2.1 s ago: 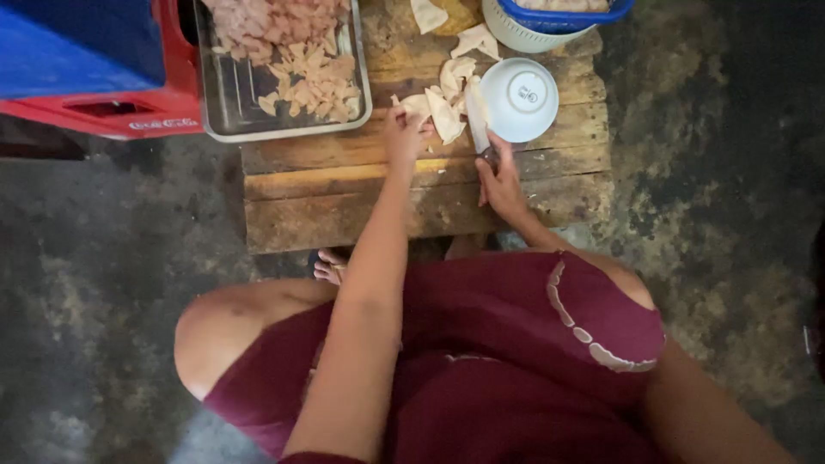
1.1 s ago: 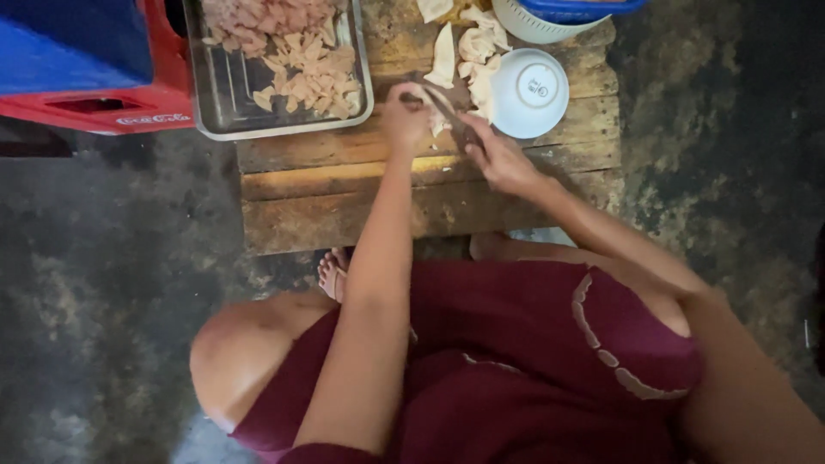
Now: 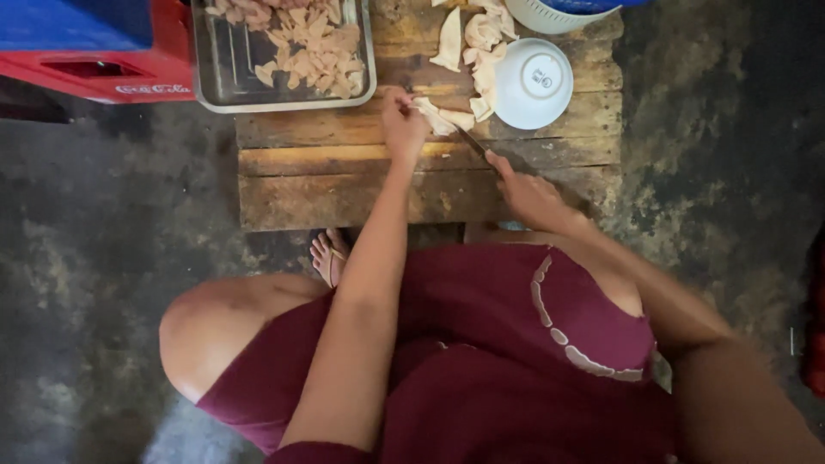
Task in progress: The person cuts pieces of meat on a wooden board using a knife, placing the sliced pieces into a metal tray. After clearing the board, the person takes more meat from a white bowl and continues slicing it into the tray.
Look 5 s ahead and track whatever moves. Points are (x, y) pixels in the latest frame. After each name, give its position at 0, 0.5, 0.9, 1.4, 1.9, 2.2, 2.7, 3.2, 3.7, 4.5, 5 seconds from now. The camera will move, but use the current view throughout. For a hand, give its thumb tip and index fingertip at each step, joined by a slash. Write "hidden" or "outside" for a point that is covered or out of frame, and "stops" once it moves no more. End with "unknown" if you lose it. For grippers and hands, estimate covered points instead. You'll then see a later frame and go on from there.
kitchen knife: (477, 147) (469, 136) (442, 130) (431, 122) (432, 124) (411, 122) (408, 136) (436, 120) (422, 130) (440, 116) (417, 138)
pale piece of meat: (440, 117) (431, 100) (426, 123) (432, 129) (408, 123) (404, 116) (398, 131) (395, 129) (408, 127) stops
left hand: (408, 104)/(408, 100) (418, 81)/(419, 76) (419, 121)/(412, 120) (423, 117)/(415, 117) (401, 120)/(398, 116) (399, 129)/(400, 121) (388, 127)/(389, 127) (399, 125)/(396, 116) (397, 121)/(393, 118) (393, 123)/(391, 118) (395, 126)/(393, 125)
right hand: (503, 185)/(495, 152) (480, 156)/(476, 126) (465, 161)/(457, 130) (456, 163)/(449, 135) (457, 158)/(447, 131) (446, 150)/(420, 121) (443, 171)/(422, 140) (454, 154)/(449, 123) (450, 161)/(432, 131) (457, 150)/(454, 116) (445, 168)/(436, 148)

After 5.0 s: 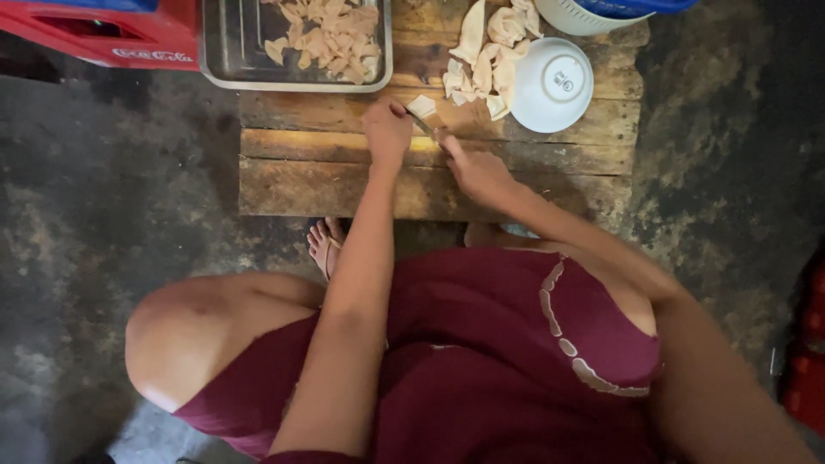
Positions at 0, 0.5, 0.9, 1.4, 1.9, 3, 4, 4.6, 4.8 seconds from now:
kitchen knife: (425, 129) (433, 122) (431, 124) (525, 84) (468, 101) (455, 113) (461, 116) (445, 103) (444, 103)
long pale strip of meat: (470, 35) (470, 35) (470, 35) (470, 35) (470, 35) (438, 93) (439, 98) (434, 89) (433, 91)
left hand: (403, 113)/(401, 112) (409, 111)/(404, 110) (413, 114)/(414, 113) (461, 98)/(463, 100) (430, 45)/(436, 27) (427, 96)/(422, 95) (421, 93)/(418, 92) (429, 103)/(421, 104) (423, 103)/(419, 96)
right hand: (452, 164)/(444, 142) (456, 158)/(447, 132) (457, 152)/(444, 124) (518, 123)/(537, 88) (477, 132)/(481, 99) (471, 149)/(465, 119) (485, 159)/(478, 129) (472, 143)/(454, 107) (468, 141)/(460, 113)

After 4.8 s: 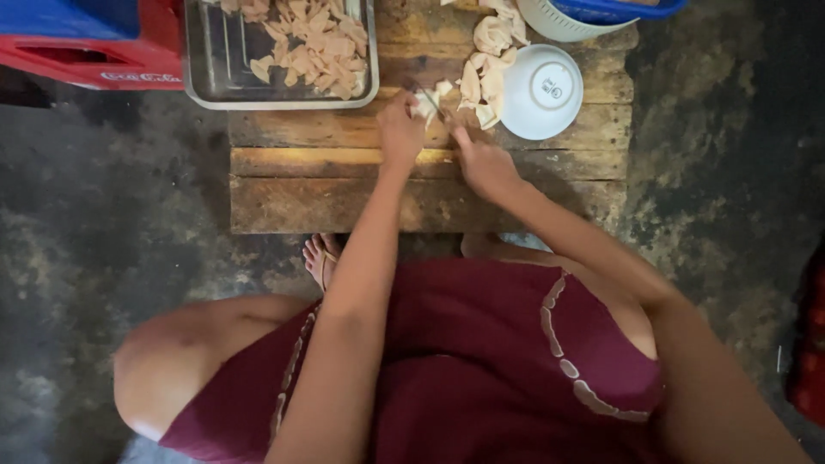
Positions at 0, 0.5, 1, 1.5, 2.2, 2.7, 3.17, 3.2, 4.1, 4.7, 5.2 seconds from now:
kitchen knife: (440, 112) (434, 110) (443, 122) (439, 126) (444, 123) (439, 133) (445, 128) (442, 121) (479, 101) (457, 117) (454, 121)
long pale strip of meat: (427, 104) (430, 111) (419, 109) (408, 118) (418, 118) (425, 127) (417, 116) (414, 115) (450, 97) (447, 94) (440, 98)
left hand: (418, 113)/(414, 105) (422, 120)/(425, 107) (405, 113)/(405, 110) (393, 116)/(393, 108) (403, 120)/(401, 113) (411, 115)/(407, 116) (407, 120)/(400, 120) (409, 118)/(401, 119) (434, 85)/(438, 78) (430, 60)/(427, 52) (430, 88)/(422, 74)
right hand: (465, 150)/(455, 122) (457, 153)/(452, 123) (473, 164)/(462, 132) (471, 164)/(459, 132) (467, 165)/(464, 134) (463, 170)/(454, 145) (464, 164)/(455, 131) (463, 163)/(456, 130) (488, 137)/(496, 103) (471, 153)/(472, 120) (467, 151)/(466, 117)

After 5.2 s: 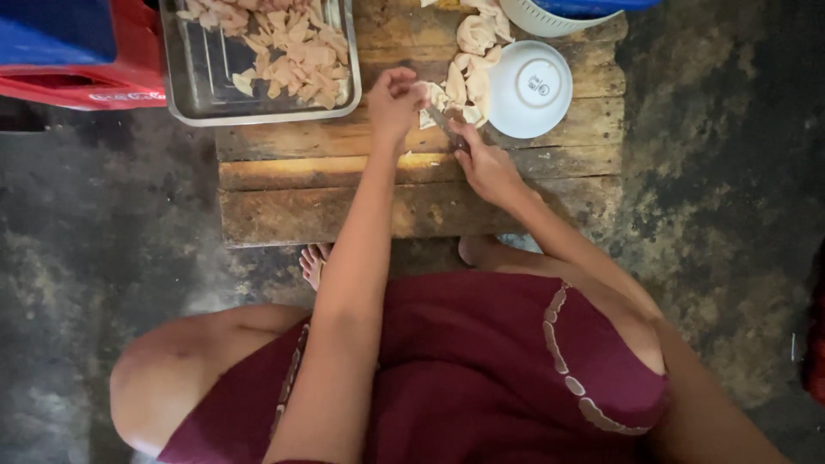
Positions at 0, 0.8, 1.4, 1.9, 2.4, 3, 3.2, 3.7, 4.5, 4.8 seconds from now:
kitchen knife: (443, 125) (502, 97) (499, 92) (478, 97) (420, 84) (458, 58) (435, 61) (445, 50) (441, 118) (426, 109)
small pale piece of meat: hidden (458, 84) (474, 67) (442, 99) (433, 113) (433, 113) (433, 113) (433, 113) (424, 102) (422, 104)
left hand: (420, 92)/(412, 78) (417, 91)/(415, 92) (471, 92)/(477, 77) (443, 102)/(446, 80) outside (794, 297)/(794, 275) outside unknown
right hand: (458, 154)/(456, 120) (502, 130)/(517, 101) (500, 129)/(512, 96) (490, 128)/(497, 93) (448, 108)/(434, 82) (474, 93)/(467, 60) (458, 98)/(448, 66) (472, 94)/(465, 61) (461, 150)/(460, 118) (449, 150)/(448, 129)

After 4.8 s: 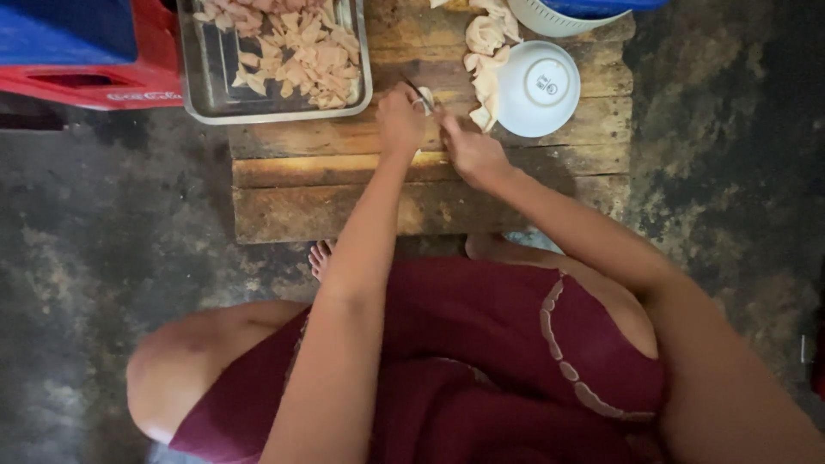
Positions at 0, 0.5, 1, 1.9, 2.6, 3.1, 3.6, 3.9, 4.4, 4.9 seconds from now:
kitchen knife: (428, 106) (433, 127) (427, 114) (458, 147) (522, 144) (538, 135) (464, 126) (458, 118) (460, 126) (440, 117)
small pale piece of meat: (424, 101) (412, 107) (421, 116) (399, 121) hidden hidden hidden hidden hidden hidden
folded pale piece of meat: (486, 104) (486, 104) (486, 104) (486, 104) (486, 104) (496, 77) (429, 107) (434, 103) (431, 112) (435, 114)
left hand: (418, 102)/(413, 99) (408, 108)/(400, 99) (412, 108)/(407, 106) (399, 115)/(399, 106) (373, 70)/(374, 59) (505, 104)/(508, 90) (416, 102)/(410, 93) (419, 108)/(419, 92) (425, 119)/(418, 95) (428, 119)/(420, 106)
right hand: (451, 146)/(450, 125) (459, 157)/(456, 132) (462, 151)/(450, 128) (482, 174)/(474, 147) (529, 172)/(532, 146) (540, 171)/(551, 141) (484, 160)/(482, 129) (474, 153)/(473, 118) (477, 160)/(475, 130) (468, 155)/(460, 129)

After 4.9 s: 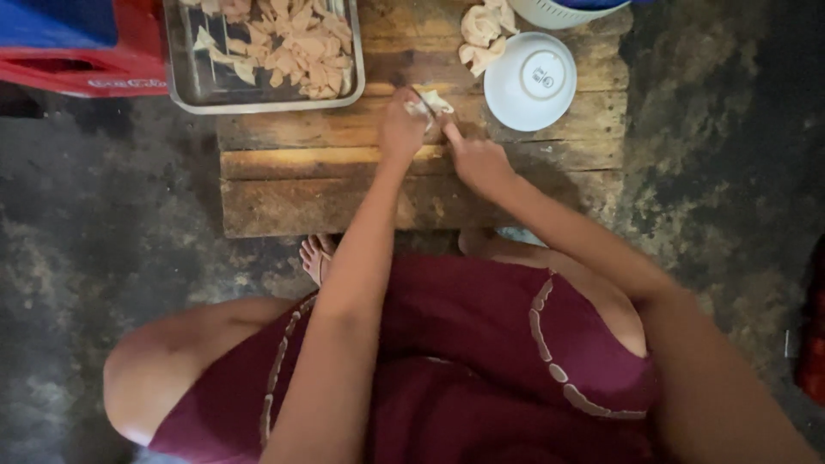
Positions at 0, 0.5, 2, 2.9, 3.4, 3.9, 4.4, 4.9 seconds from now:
kitchen knife: (432, 111) (425, 121) (434, 124) (426, 133) (435, 116) (422, 123) (420, 130) (449, 114)
folded pale piece of meat: (427, 106) (414, 110) (420, 116) (417, 121) (416, 124) (413, 115) (403, 113) (415, 109)
left hand: (420, 113)/(411, 99) (402, 107)/(397, 103) (407, 117)/(402, 109) (404, 120)/(399, 120) (412, 122)/(410, 116) (408, 119)/(402, 117) (399, 114)/(393, 110) (409, 107)/(404, 92)
right hand: (459, 151)/(451, 124) (453, 157)/(444, 131) (455, 160)/(445, 137) (460, 170)/(439, 136) (453, 151)/(450, 120) (460, 161)/(437, 129) (446, 162)/(440, 136) (456, 147)/(457, 116)

